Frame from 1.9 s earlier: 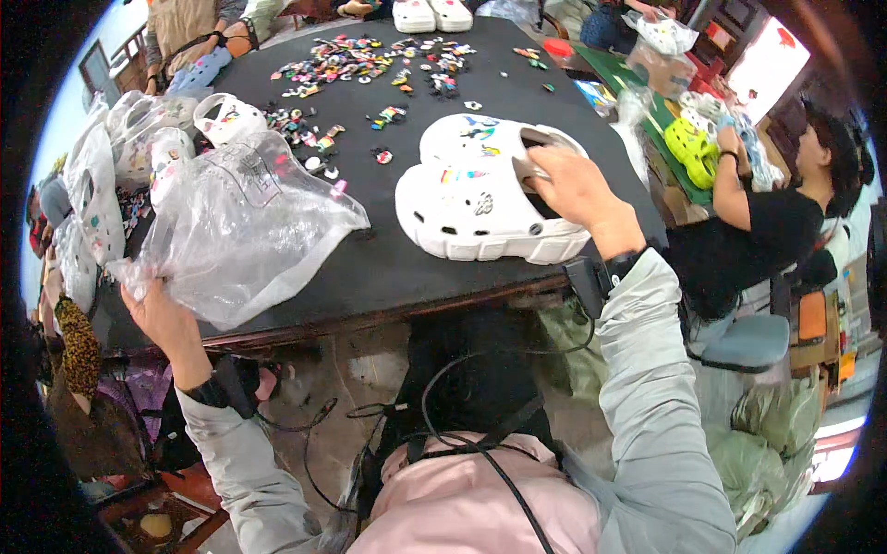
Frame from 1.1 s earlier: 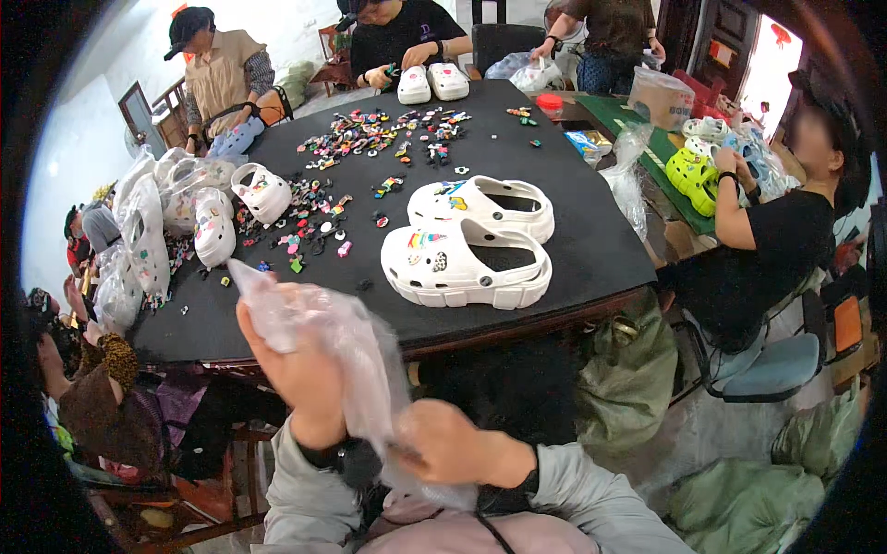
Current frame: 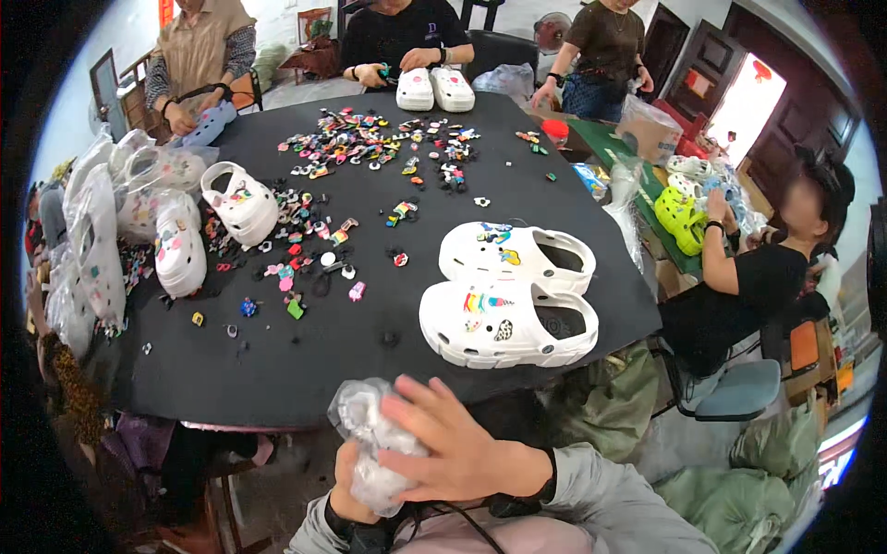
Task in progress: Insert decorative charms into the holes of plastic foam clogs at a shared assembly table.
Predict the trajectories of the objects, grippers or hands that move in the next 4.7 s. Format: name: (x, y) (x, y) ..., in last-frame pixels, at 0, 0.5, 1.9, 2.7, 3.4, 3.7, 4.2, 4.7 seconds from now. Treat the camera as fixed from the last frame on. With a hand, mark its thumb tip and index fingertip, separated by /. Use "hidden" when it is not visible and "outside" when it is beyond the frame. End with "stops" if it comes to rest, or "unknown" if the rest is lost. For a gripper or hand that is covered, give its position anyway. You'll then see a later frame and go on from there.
clear plastic bag: (377, 440) (583, 305) (538, 277) hidden hidden hidden hidden hidden
striped charm with black back: (389, 338) hidden hidden hidden hidden hidden (495, 326) (489, 332)
left hand: (352, 437)/(397, 412) (456, 381)/(425, 309) (472, 366)/(429, 285) (381, 339)/(379, 329) (484, 342)/(496, 328) (479, 351)/(493, 336) (479, 341)/(490, 313) (484, 377)/(492, 356)
right hand: (401, 490)/(375, 449) (619, 326)/(619, 289) (537, 362)/(547, 289) (533, 342)/(533, 295) (523, 342)/(532, 299) stops

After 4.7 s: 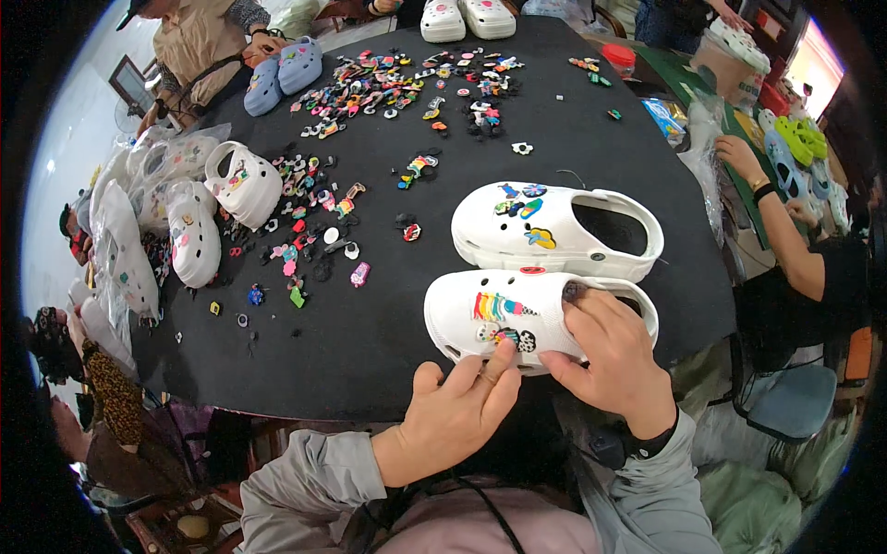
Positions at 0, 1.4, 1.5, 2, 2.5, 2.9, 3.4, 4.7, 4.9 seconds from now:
white clog with rainbow charm: (538, 319) (525, 317) (530, 318) (526, 322) (527, 323) (526, 322) (525, 322) (528, 323) (520, 325)
small black charm: (320, 267) (313, 256) (309, 261) (328, 225) (509, 214) (502, 233) (496, 228) hidden hidden
left hand: (496, 391)/(505, 371) (319, 262)/(317, 253) (315, 268)/(309, 257) (330, 231)/(327, 221) (502, 226)/(501, 213) (498, 257)/(501, 241) (484, 243)/(494, 222) (514, 243)/(514, 224) (499, 252)/(491, 231)
right hand: (551, 358)/(563, 303) (551, 355)/(566, 302) (552, 356)/(571, 303) (576, 321)/(596, 279) (575, 284)/(588, 239) (572, 287)/(583, 250) (575, 289)/(585, 256) (573, 284)/(587, 259) (560, 281)/(572, 262)

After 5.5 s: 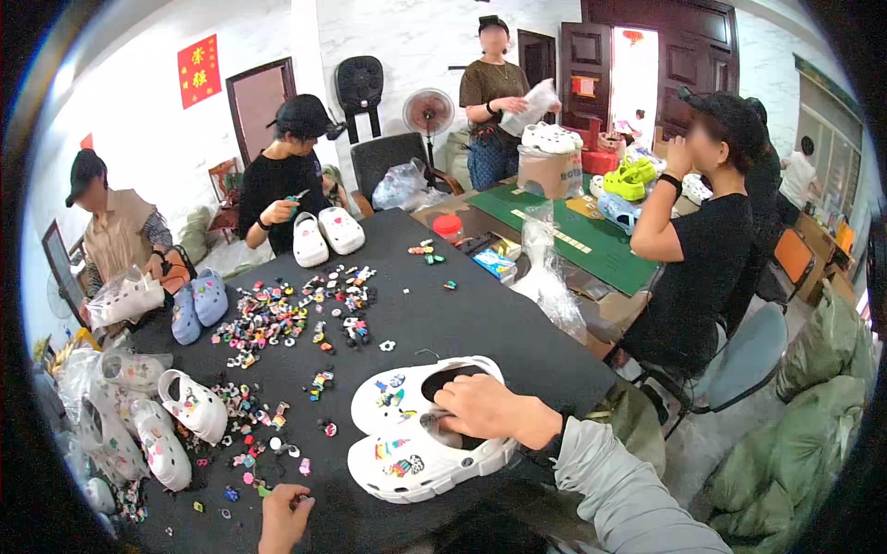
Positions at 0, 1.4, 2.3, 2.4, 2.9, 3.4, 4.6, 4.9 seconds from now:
white clog with green lettering charm: (194, 406) (194, 406) (194, 406) (194, 406) (194, 406) (193, 401) (360, 438) (461, 474)
white clog with pastel charms and plastic stuffing: (162, 445) (162, 445) (162, 445) (162, 445) (150, 436) (160, 417) (296, 378) (407, 405)
left hand: (310, 502)/(305, 490) (319, 497)/(310, 489) (197, 411)/(183, 403) (185, 405)/(169, 397) (168, 420)/(162, 411) (196, 384)/(186, 394) (358, 425)/(357, 391) (460, 459)/(461, 437)
right hand: (445, 426)/(441, 400) (588, 288)/(593, 274) (460, 460)/(459, 447) (460, 459)/(459, 447) (462, 459)/(461, 448) (466, 456)/(466, 445) (471, 449)/(470, 433) (474, 422)/(460, 398)

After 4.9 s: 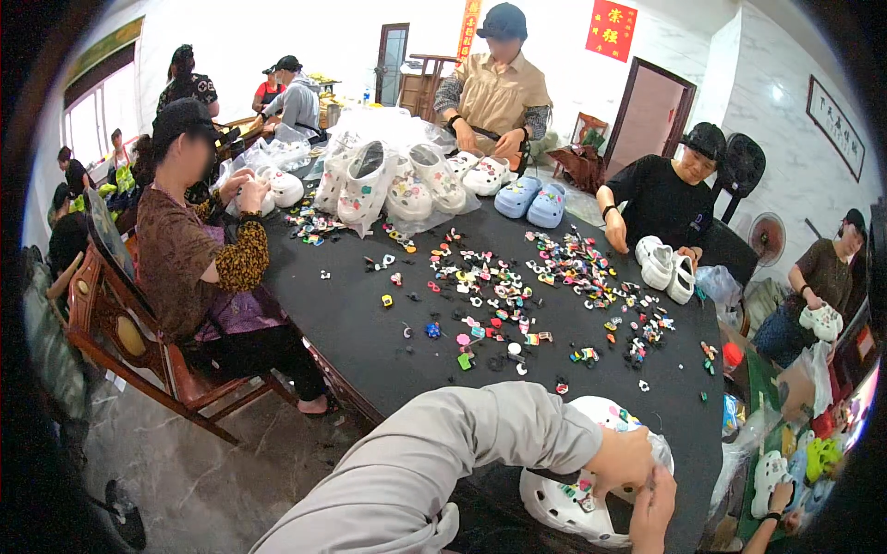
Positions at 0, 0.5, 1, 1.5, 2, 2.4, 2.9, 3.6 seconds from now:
white clog with green lettering charm: (582, 506) (582, 498) (581, 492) (583, 496) (576, 485) (569, 481) stops
white clog with pastel charms and plastic stuffing: (621, 434) (614, 433) (617, 434) (620, 437) (619, 429) (604, 423) stops
blue charm: (432, 330) (432, 330) (432, 330) (432, 330) (432, 330) (433, 327) (434, 325) (557, 373)
left hand: (592, 497)/(611, 487) (530, 498)/(584, 441) (525, 495)/(580, 417) (531, 482)/(580, 412) (522, 457)/(568, 393) (477, 352)/(482, 342) (430, 330)/(429, 317) (544, 378)/(546, 371)
right hand: (636, 489)/(651, 467) (622, 492)/(648, 451) (632, 491)/(648, 463) (623, 503)/(645, 467) (614, 484)/(628, 475) (612, 476)/(630, 468) stops

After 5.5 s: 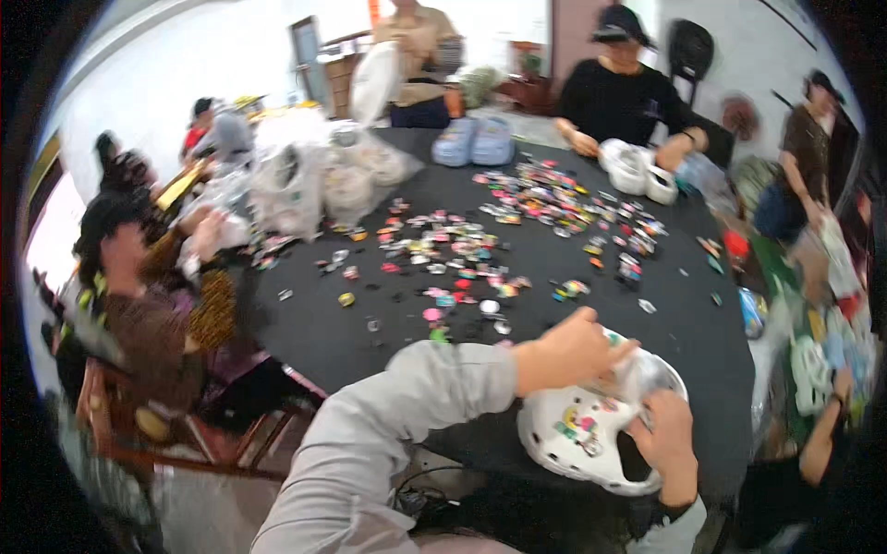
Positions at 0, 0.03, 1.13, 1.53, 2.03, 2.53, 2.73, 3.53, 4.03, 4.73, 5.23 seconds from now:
white clog with pastel charms and plastic stuffing: (635, 371) (637, 370) (615, 360) (609, 361) (620, 364) (619, 362) (614, 360) (601, 362) (606, 362) stops
teal and pink charm with black back: hidden hidden (387, 297) (387, 297) (387, 297) (387, 297) (387, 297) (406, 289) (458, 323) (571, 393) (573, 393)
left hand: (593, 365)/(623, 344) (602, 367)/(635, 347) (578, 342)/(578, 336) (574, 340)/(571, 329) (570, 355)/(573, 349) (571, 374)/(582, 366) (553, 368)/(563, 362) (409, 292)/(403, 286) (564, 397)/(572, 394) (548, 400)/(558, 397) (551, 402)/(564, 400)

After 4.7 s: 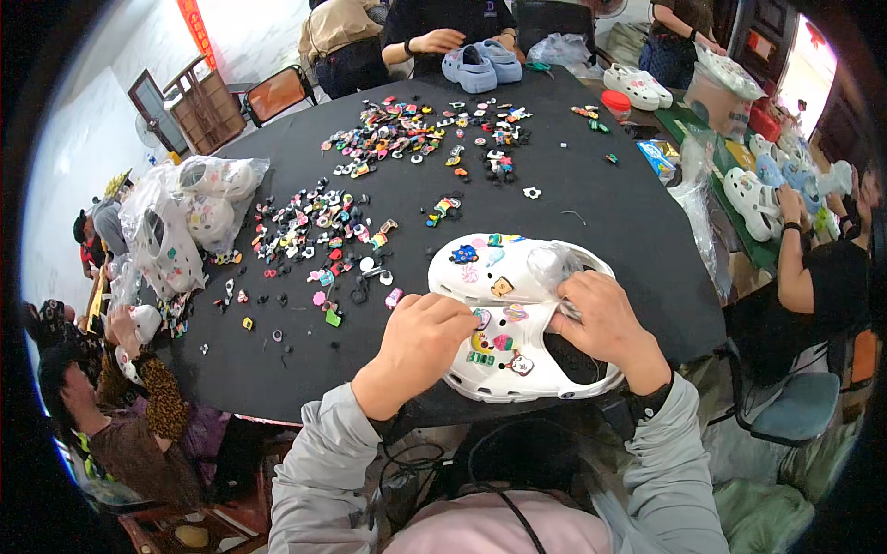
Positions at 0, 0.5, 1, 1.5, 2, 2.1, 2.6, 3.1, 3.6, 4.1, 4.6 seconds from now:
white clog with green lettering charm: (527, 355) (526, 357) (524, 357) (528, 356) (518, 360) (516, 360) (509, 359) (515, 353) (528, 357) (752, 271) (708, 246)
white clog with pastel charms and plastic stuffing: (514, 271) (515, 272) (517, 271) (523, 271) (524, 272) (522, 272) (519, 277) (518, 274) (540, 264) (797, 251) (744, 224)
blue charm: (464, 255) (463, 256) (463, 254) (468, 252) (466, 254) (464, 254) (461, 257) (463, 254) (482, 248) (794, 206) (734, 188)
teal and pink charm with black back: (480, 319) (481, 318) (483, 315) (486, 318) (489, 320) (488, 320) (477, 325) (478, 320) (500, 328) hidden hidden
left hand: (465, 333)/(473, 326) (469, 334)/(480, 327) (464, 324)/(478, 288) (471, 335)/(508, 295) (465, 358)/(503, 328) (464, 356)/(500, 323) (422, 365)/(423, 318) (410, 392)/(398, 362) (403, 396)/(398, 380) (403, 392)/(399, 383) (389, 395)/(388, 387)
right hand: (553, 319)/(564, 301) (551, 322)/(562, 304) (550, 318)/(561, 301) (554, 318)/(566, 305) (539, 322)/(552, 307) (538, 323)/(552, 307) (538, 323)/(551, 307) (551, 326)/(557, 305) (580, 333)/(593, 318) (778, 285)/(790, 282) (731, 255)/(741, 249)

